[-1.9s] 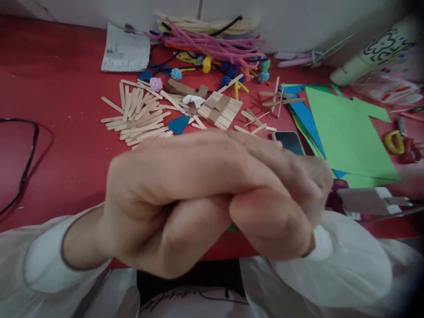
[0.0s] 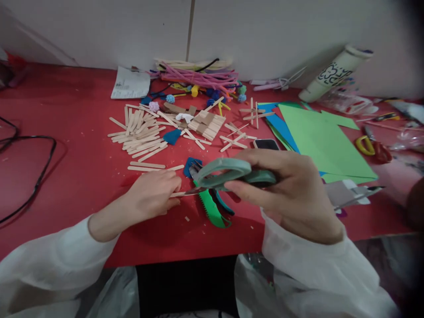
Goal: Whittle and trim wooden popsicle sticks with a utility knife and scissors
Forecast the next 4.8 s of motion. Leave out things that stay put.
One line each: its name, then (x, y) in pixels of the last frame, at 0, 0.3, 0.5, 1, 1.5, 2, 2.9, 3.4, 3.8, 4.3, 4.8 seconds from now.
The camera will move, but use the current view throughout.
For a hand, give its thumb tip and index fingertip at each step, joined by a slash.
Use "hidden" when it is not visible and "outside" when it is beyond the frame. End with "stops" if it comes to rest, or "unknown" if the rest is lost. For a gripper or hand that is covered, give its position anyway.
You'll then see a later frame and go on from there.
gray-green handled scissors: (222, 177) (244, 201) (237, 234) (269, 192) (235, 168) stops
green utility knife: (210, 206) (210, 206) (210, 206) (210, 206) (210, 206) (222, 194) (232, 182) (242, 190) (224, 201) (221, 201) (215, 203)
wooden popsicle stick: (182, 193) (185, 196) (186, 193) (174, 198) (182, 160) (180, 172) (192, 196) (193, 197) (195, 196) stops
left hand: (181, 198)/(177, 195) (179, 192)/(174, 196) (179, 193)/(176, 198) (168, 195)/(161, 199) (178, 166)/(172, 171) (173, 177)/(172, 178) (181, 194)/(177, 198) (182, 199)/(179, 201) (181, 199)/(179, 203) (180, 198)/(180, 204) (174, 198)/(182, 207)
right hand: (226, 181)/(231, 181) (248, 201)/(237, 205) (254, 244)/(236, 232) (276, 211)/(271, 201) (239, 192)/(235, 180) (231, 209)/(220, 191) (231, 195)/(224, 179) (217, 187)/(210, 183) (212, 200)/(201, 195) (209, 199)/(198, 197) (207, 202)/(197, 197)

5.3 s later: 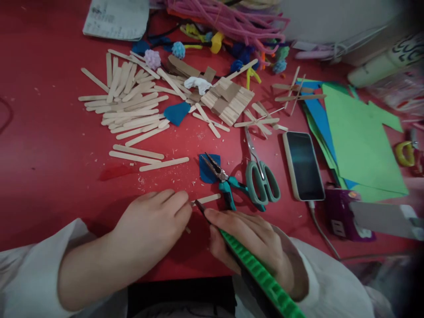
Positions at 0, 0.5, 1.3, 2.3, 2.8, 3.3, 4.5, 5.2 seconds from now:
green utility knife: (255, 269) (279, 278) (243, 249) (259, 258) (252, 257) (247, 254) (260, 253) (252, 259)
left hand: (169, 211)/(183, 214) (175, 245)/(189, 220) (175, 247)/(189, 215) (181, 242)/(189, 216) (180, 242)/(188, 217) (178, 244)/(187, 216) (177, 243)/(189, 215) (178, 246)/(190, 221)
right hand: (219, 227)/(207, 219) (227, 226)/(216, 219) (222, 223)/(212, 221) (225, 223)/(217, 219) (221, 224)/(210, 222) (222, 224)/(209, 224) (225, 220)/(212, 215) (218, 223)/(208, 216)

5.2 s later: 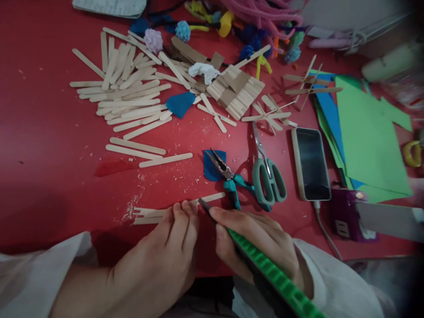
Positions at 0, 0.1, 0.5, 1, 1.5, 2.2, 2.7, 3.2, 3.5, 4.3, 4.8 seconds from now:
green utility knife: (265, 268) (271, 266) (288, 268) (307, 271) (302, 271) (296, 287) (294, 291) (272, 281) (249, 291) (259, 270) (262, 270)
left hand: (180, 248)/(192, 220) (181, 246)/(193, 217) (178, 243)/(192, 214) (177, 240)/(190, 214) (175, 236)/(188, 214) (179, 237)/(190, 214) (178, 239)/(190, 214) (180, 240)/(190, 214) (178, 245)/(189, 219) (182, 246)/(192, 217) (182, 245)/(192, 218)
right hand: (224, 225)/(214, 217) (226, 223)/(216, 217) (233, 223)/(222, 217) (233, 220)/(224, 214) (233, 223)/(222, 216) (228, 230)/(225, 225) (229, 228)/(219, 226) (227, 228)/(214, 224) (220, 243)/(205, 229) (225, 227)/(213, 223) (224, 226)/(211, 224)

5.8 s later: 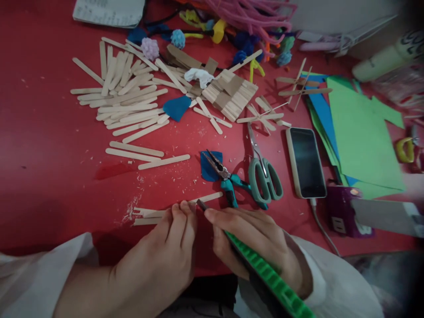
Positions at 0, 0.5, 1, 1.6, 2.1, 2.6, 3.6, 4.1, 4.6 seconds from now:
green utility knife: (260, 269) (300, 278) (296, 266) (295, 264) (278, 269) (282, 257) (272, 269) (286, 267) (286, 269)
left hand: (185, 243)/(192, 218) (178, 201)/(179, 206) (182, 202)/(186, 203) (186, 200)/(188, 206) (174, 200)/(191, 206) (182, 201)/(190, 205) (170, 203)/(188, 207) (178, 202)/(190, 205) (181, 202)/(191, 205)
right hand: (218, 226)/(206, 223) (232, 220)/(222, 217) (233, 217)/(223, 215) (231, 216)/(221, 211) (228, 221)/(217, 216) (233, 217)/(222, 212) (226, 222)/(215, 221) (230, 219)/(218, 218) (229, 219)/(219, 218)

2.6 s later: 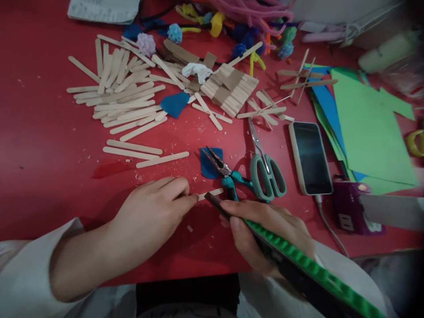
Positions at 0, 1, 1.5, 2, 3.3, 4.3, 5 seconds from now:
green utility knife: (286, 258) (276, 271) (290, 269) (291, 270) (306, 271) (334, 227) (293, 218)
wooden popsicle stick: (202, 196) (202, 197) (202, 197) (201, 197) (202, 197) (193, 202) (197, 205)
left hand: (182, 200)/(190, 204) (169, 203)/(189, 206) (177, 201)/(191, 204) (180, 201)/(191, 205) (183, 201)/(189, 205) (195, 204)/(191, 192) (201, 201)/(188, 208)
right hand: (234, 216)/(222, 211) (227, 221)/(215, 221) (231, 218)/(218, 217) (230, 218)/(219, 217) (232, 213)/(220, 213) (262, 201)/(245, 192) (280, 225)/(244, 176)

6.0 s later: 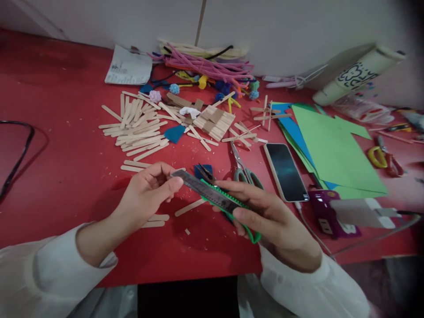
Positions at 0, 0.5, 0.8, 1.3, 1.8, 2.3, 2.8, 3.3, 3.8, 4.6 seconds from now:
green utility knife: (219, 199) (238, 183) (232, 182) (232, 184) (232, 184) (254, 172) (294, 157) (298, 181) (286, 202) (266, 237)
wooden popsicle stick: (191, 207) (196, 205) (194, 201) (196, 202) (200, 213) (200, 203) (197, 192) (196, 193) (193, 200) (197, 204)
left hand: (183, 178)/(175, 181) (184, 206)/(179, 210) (183, 203)/(178, 204) (182, 203)/(181, 207) (188, 213)/(184, 214) (184, 204)/(179, 211) (187, 199)/(183, 202) (185, 197)/(184, 200) (184, 205)/(182, 198) (182, 208)/(181, 211)
right hand: (234, 210)/(221, 183) (247, 192)/(238, 171) (241, 193)/(232, 175) (240, 194)/(230, 175) (240, 193)/(232, 175) (269, 184)/(272, 168) (312, 183)/(320, 166) (307, 183)/(319, 165) unknown

